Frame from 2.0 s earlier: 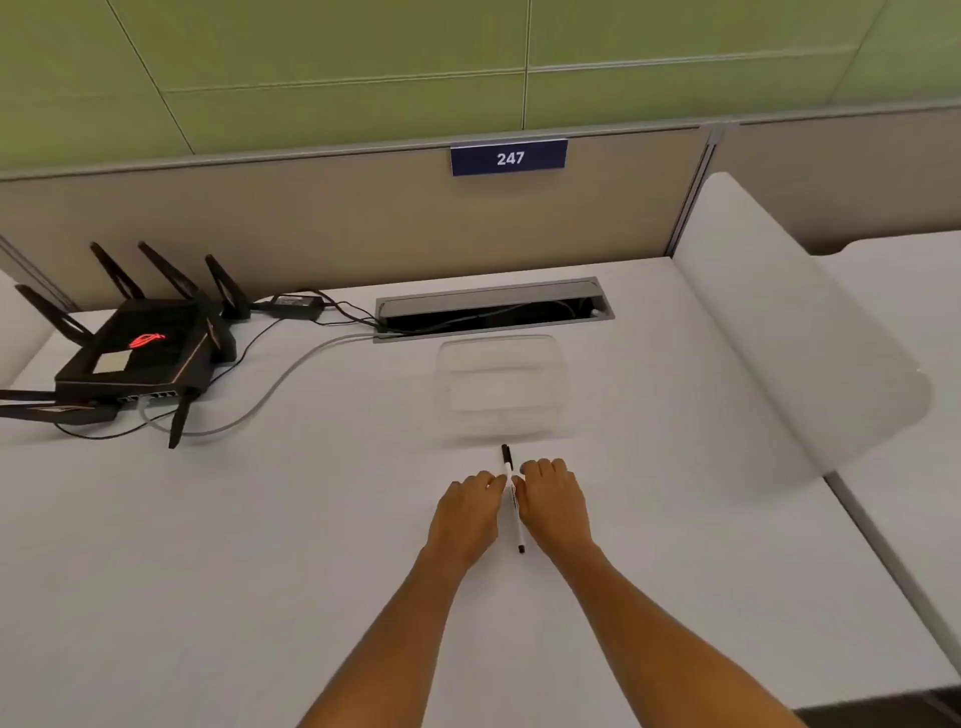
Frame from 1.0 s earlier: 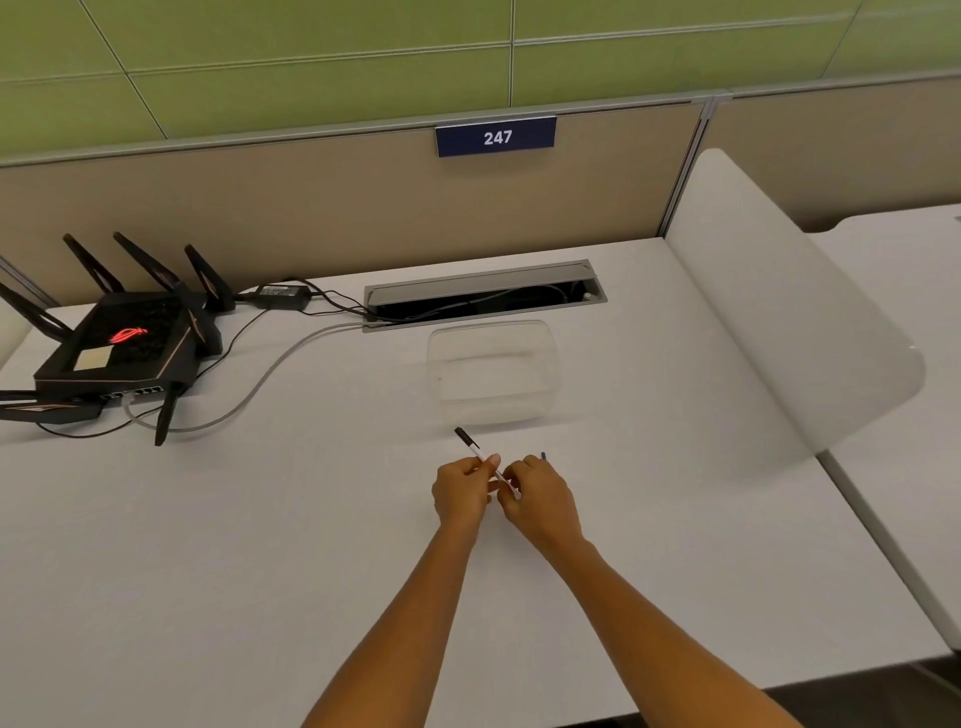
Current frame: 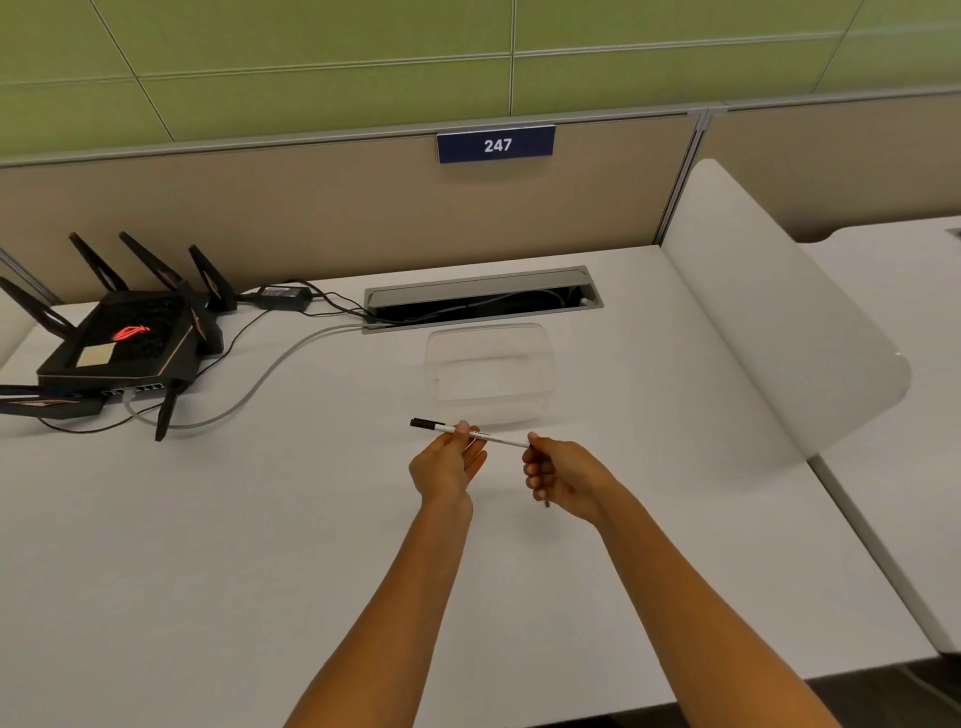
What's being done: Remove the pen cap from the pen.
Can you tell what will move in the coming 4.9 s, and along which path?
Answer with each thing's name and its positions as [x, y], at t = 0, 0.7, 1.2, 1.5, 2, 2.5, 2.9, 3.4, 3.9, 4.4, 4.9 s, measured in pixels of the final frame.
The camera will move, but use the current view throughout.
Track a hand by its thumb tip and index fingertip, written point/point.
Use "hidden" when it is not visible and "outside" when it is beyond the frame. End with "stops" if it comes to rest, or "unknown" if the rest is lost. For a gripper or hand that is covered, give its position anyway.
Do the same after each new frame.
white pen with black cap: [473, 435] [465, 415] [463, 408] [464, 405] [461, 403] [457, 399] [455, 402] [458, 401] [459, 402] [455, 400] [446, 399]
short black pen end plug: [533, 446] [530, 429] [528, 416] [526, 409] [524, 408] [523, 407] [523, 406] [522, 404] [524, 408] [521, 404] [515, 400]
left hand: [467, 427]/[470, 432] [457, 407]/[463, 416] [452, 400]/[458, 407] [454, 398]/[459, 404] [452, 396]/[458, 403] [449, 392]/[455, 398] [447, 394]/[452, 401] [449, 394]/[454, 400] [450, 396]/[455, 400] [446, 393]/[451, 398] [430, 393]/[436, 397]
right hand: [530, 438]/[526, 464] [525, 410]/[519, 434] [524, 414]/[523, 418] [530, 401]/[527, 420] [524, 398]/[522, 420] [523, 397]/[521, 408] [519, 397]/[520, 405] [526, 394]/[521, 412] [526, 399]/[522, 414] [526, 403]/[520, 405] [526, 393]/[521, 397]

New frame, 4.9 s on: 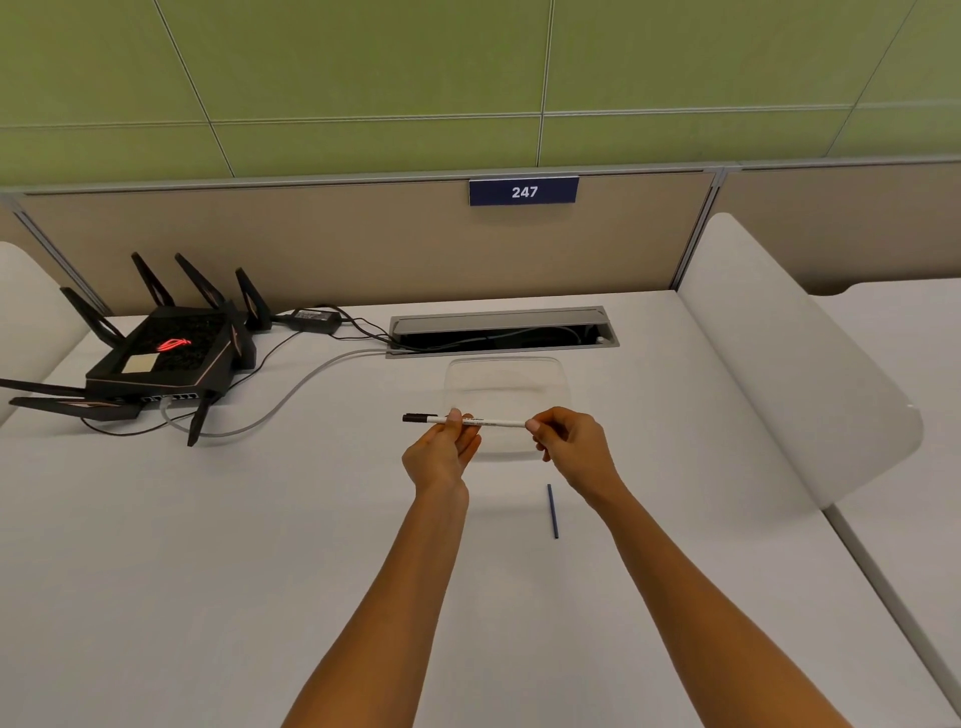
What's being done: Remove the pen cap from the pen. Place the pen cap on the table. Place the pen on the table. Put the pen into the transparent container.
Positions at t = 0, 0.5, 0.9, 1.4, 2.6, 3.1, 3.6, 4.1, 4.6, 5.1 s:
white pen with black cap: [464, 422] [416, 440] [433, 456] [444, 459] [492, 501] [497, 492] [499, 462] [494, 423] [460, 481] [440, 486]
short black pen end plug: [530, 426] [603, 459] [610, 499] [608, 506] stops
thin blue pen refill: hidden hidden hidden hidden hidden hidden [489, 502] [476, 477] stops
left hand: [449, 415]/[454, 420] [412, 433]/[416, 441] [429, 448]/[432, 454] [444, 453]/[446, 457] [470, 527]/[437, 504] [471, 537]/[436, 506] [471, 538]/[437, 509] [468, 534]/[437, 511] [452, 486]/[447, 484] [446, 488]/[445, 491]
right hand: [541, 421]/[535, 425] [617, 469]/[615, 465] [622, 509]/[619, 504] [616, 520]/[621, 511] [490, 507]/[491, 503] [491, 507]/[496, 503] [490, 488]/[494, 478] [484, 461]/[488, 452] [477, 518]/[478, 511] [473, 502]/[477, 500]

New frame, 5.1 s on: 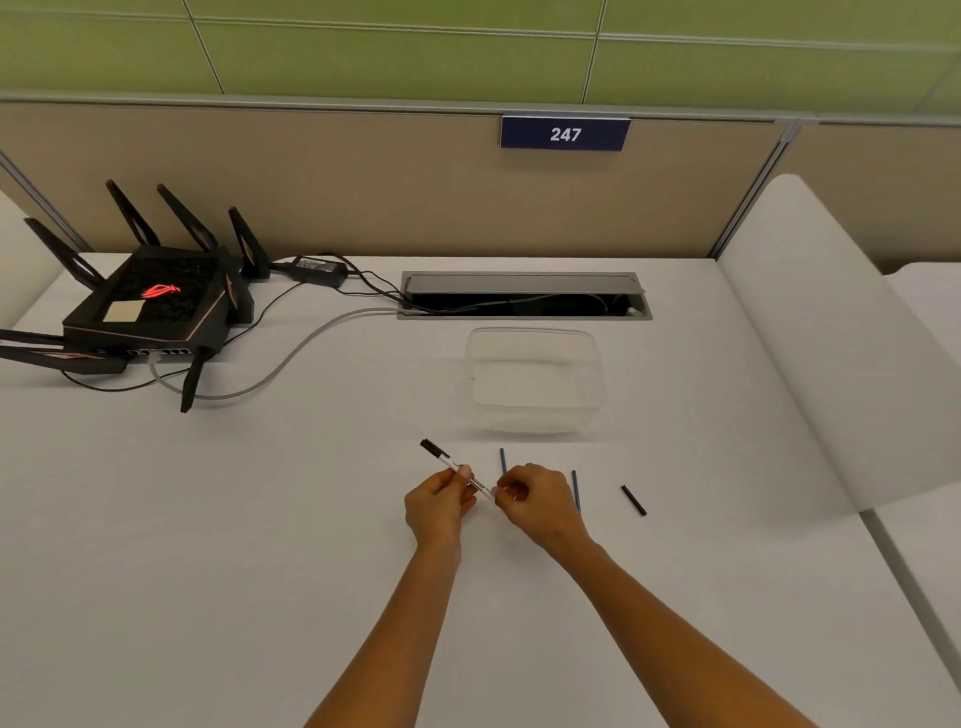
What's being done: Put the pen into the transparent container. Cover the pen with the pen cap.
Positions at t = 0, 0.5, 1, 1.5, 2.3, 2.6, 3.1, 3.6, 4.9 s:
white pen with black cap: [459, 470] [428, 477] [426, 467] [427, 451] [416, 452] [421, 451] [444, 454] [453, 464] [482, 461]
thin blue pen refill: [577, 494] [577, 494] [577, 494] [577, 494] [577, 494] [577, 494] [577, 500] [571, 485] [554, 471]
thin blue pen refill: [503, 464] [503, 471] [498, 466] [485, 366] [480, 390] stops
left hand: [467, 473]/[464, 475] [427, 473]/[426, 475] [425, 462]/[424, 466] [426, 449]/[426, 452] [419, 450]/[420, 453] [421, 449]/[422, 453] [444, 453]/[446, 455] [452, 461]/[453, 463] [480, 459]/[484, 463]
right hand: [496, 491]/[498, 487] [502, 472]/[511, 479] [498, 469]/[509, 477] [485, 362]/[490, 370] [480, 379]/[491, 379] [501, 349]/[505, 357] [571, 475]/[587, 489] [577, 498]/[579, 504] [557, 476]/[549, 468]

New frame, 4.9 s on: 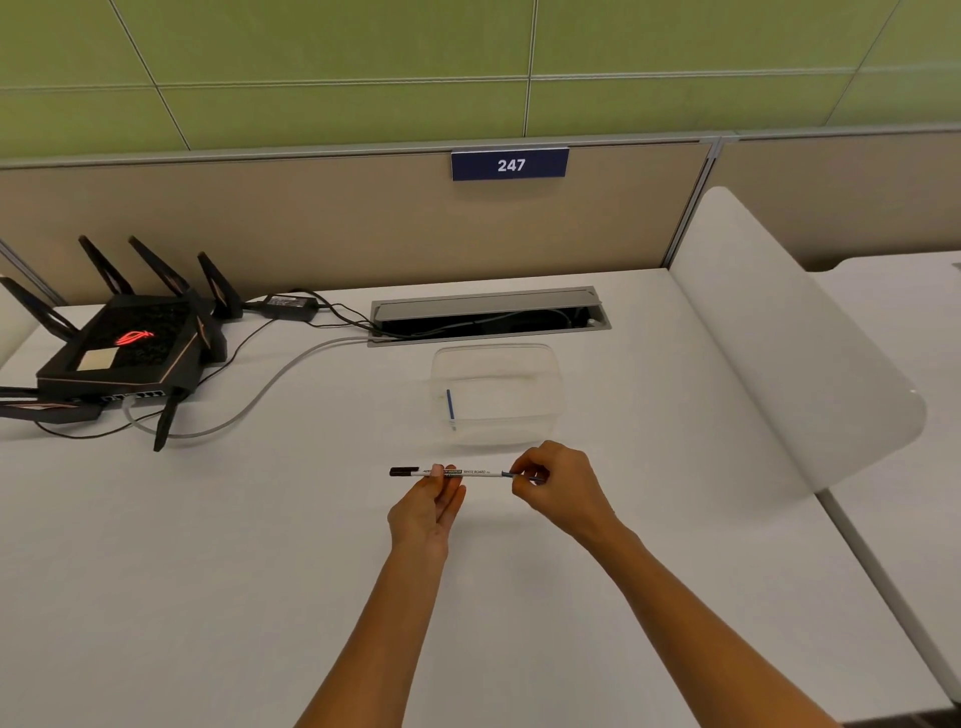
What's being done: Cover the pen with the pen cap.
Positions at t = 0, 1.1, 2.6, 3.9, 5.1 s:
short black pen end plug: hidden [600, 498] [509, 457] stops
left hand: [445, 471]/[450, 474] [446, 477]/[453, 480] [439, 460]/[446, 464] [442, 455]/[447, 454] [441, 458]/[446, 456]
right hand: [517, 480]/[510, 473] [609, 505]/[616, 500] [526, 469]/[518, 461] [513, 441]/[508, 465] [519, 447]/[511, 464]

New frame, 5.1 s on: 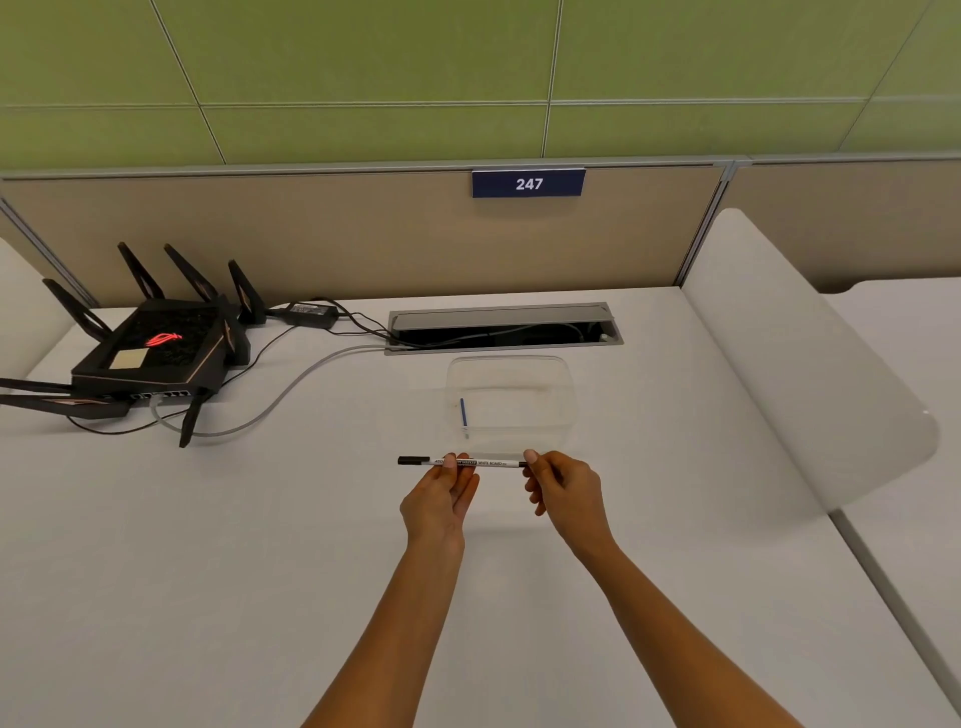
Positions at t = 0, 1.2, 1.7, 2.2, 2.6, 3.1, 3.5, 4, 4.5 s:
white pen with black cap: [463, 462] [464, 458] [458, 456] [464, 462] [457, 467] [456, 464] [488, 479] [513, 499] [518, 510]
short black pen end plug: [524, 465] [525, 460] [521, 456] [527, 460] [520, 472] [525, 502] [529, 525] [534, 554] [529, 562]
left hand: [455, 462]/[460, 460] [456, 456]/[460, 455] [453, 454]/[457, 454] [457, 460]/[462, 459] [450, 464]/[454, 463] [452, 463]/[455, 460] [489, 478]/[491, 478] [506, 491]/[509, 492] [509, 504]/[508, 499]
right hand: [532, 454]/[524, 471] [532, 449]/[524, 462] [530, 452]/[524, 450] [538, 454]/[535, 459] [534, 464]/[524, 475] [525, 472]/[520, 479] [510, 488]/[509, 487] [518, 498]/[513, 500] [524, 511]/[519, 519]

